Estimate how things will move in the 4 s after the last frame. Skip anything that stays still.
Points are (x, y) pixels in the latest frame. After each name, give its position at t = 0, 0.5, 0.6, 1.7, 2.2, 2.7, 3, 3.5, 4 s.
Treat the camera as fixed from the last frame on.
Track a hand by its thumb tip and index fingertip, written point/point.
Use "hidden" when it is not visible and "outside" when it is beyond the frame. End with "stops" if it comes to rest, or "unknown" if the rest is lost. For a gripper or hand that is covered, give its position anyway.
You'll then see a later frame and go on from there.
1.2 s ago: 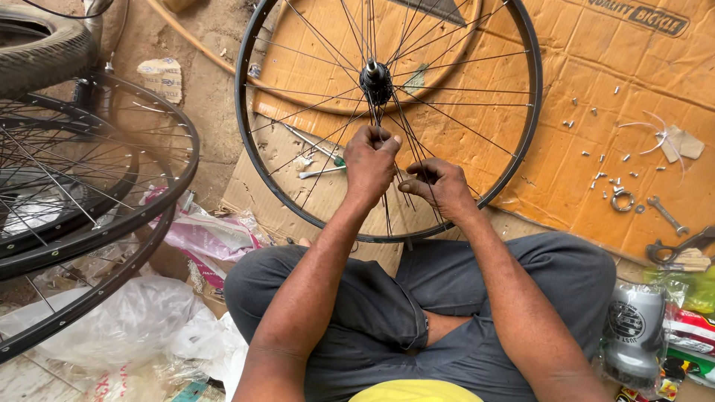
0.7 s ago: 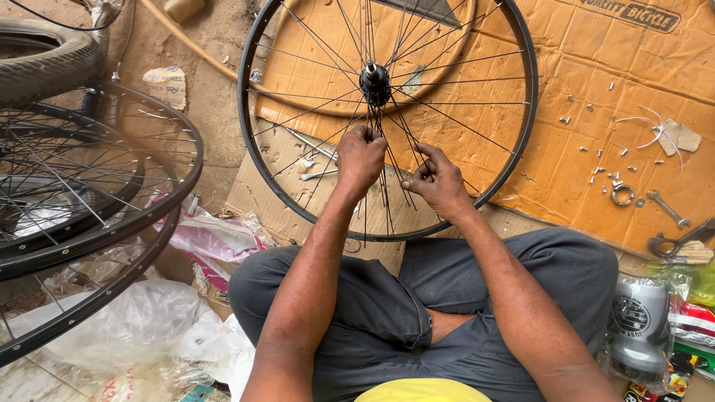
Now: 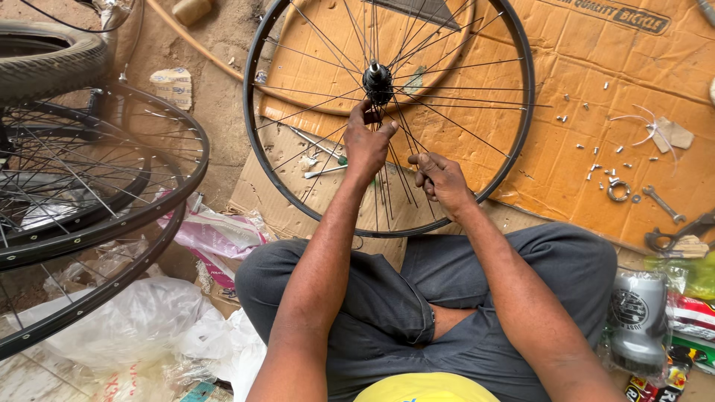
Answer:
black spoked bicycle wheel: (388, 89) (385, 98) (384, 96) (392, 97) (390, 106) (398, 110) (409, 117) (403, 106) (409, 104)
left hand: (391, 124)/(367, 104) (367, 144)/(360, 148) (358, 145)/(349, 146) (361, 147)/(337, 134) (410, 160)/(405, 153) (428, 219)/(415, 211) (437, 220)/(429, 221) (449, 211)/(436, 205) (454, 210)/(442, 204)
right hand: (424, 154)/(410, 161) (415, 165)/(407, 169) (414, 165)/(407, 169) (418, 166)/(412, 170) (428, 194)/(428, 191) (466, 208)/(463, 198) (474, 202)/(472, 194) (593, 178)/(599, 165) (648, 193)/(668, 182)

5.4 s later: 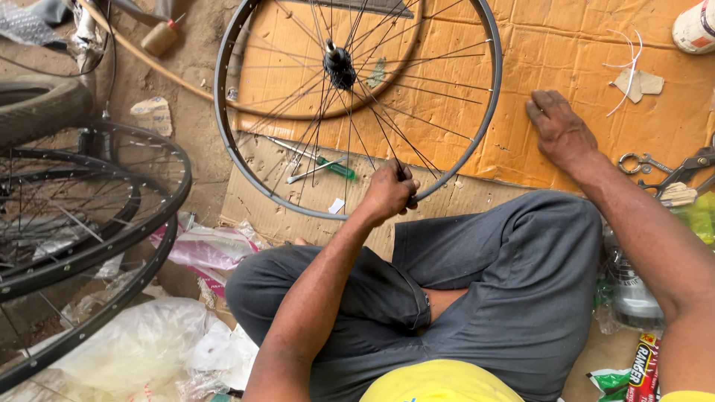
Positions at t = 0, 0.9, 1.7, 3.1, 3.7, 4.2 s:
black spoked bicycle wheel: (355, 80) (349, 77) (344, 79) (342, 89) stops
bunch of small silver spoke nipples: hidden (575, 126) (432, 202) (422, 202) hidden hidden
left hand: (418, 179)/(407, 179) (414, 172)/(403, 171) (416, 169)/(406, 167) (414, 164)/(406, 166) stops
right hand: (546, 126)/(530, 103) (591, 107)/(595, 94) (433, 187)/(431, 184) (424, 196)/(423, 192) (414, 192)/(417, 188) (411, 188)/(419, 186)

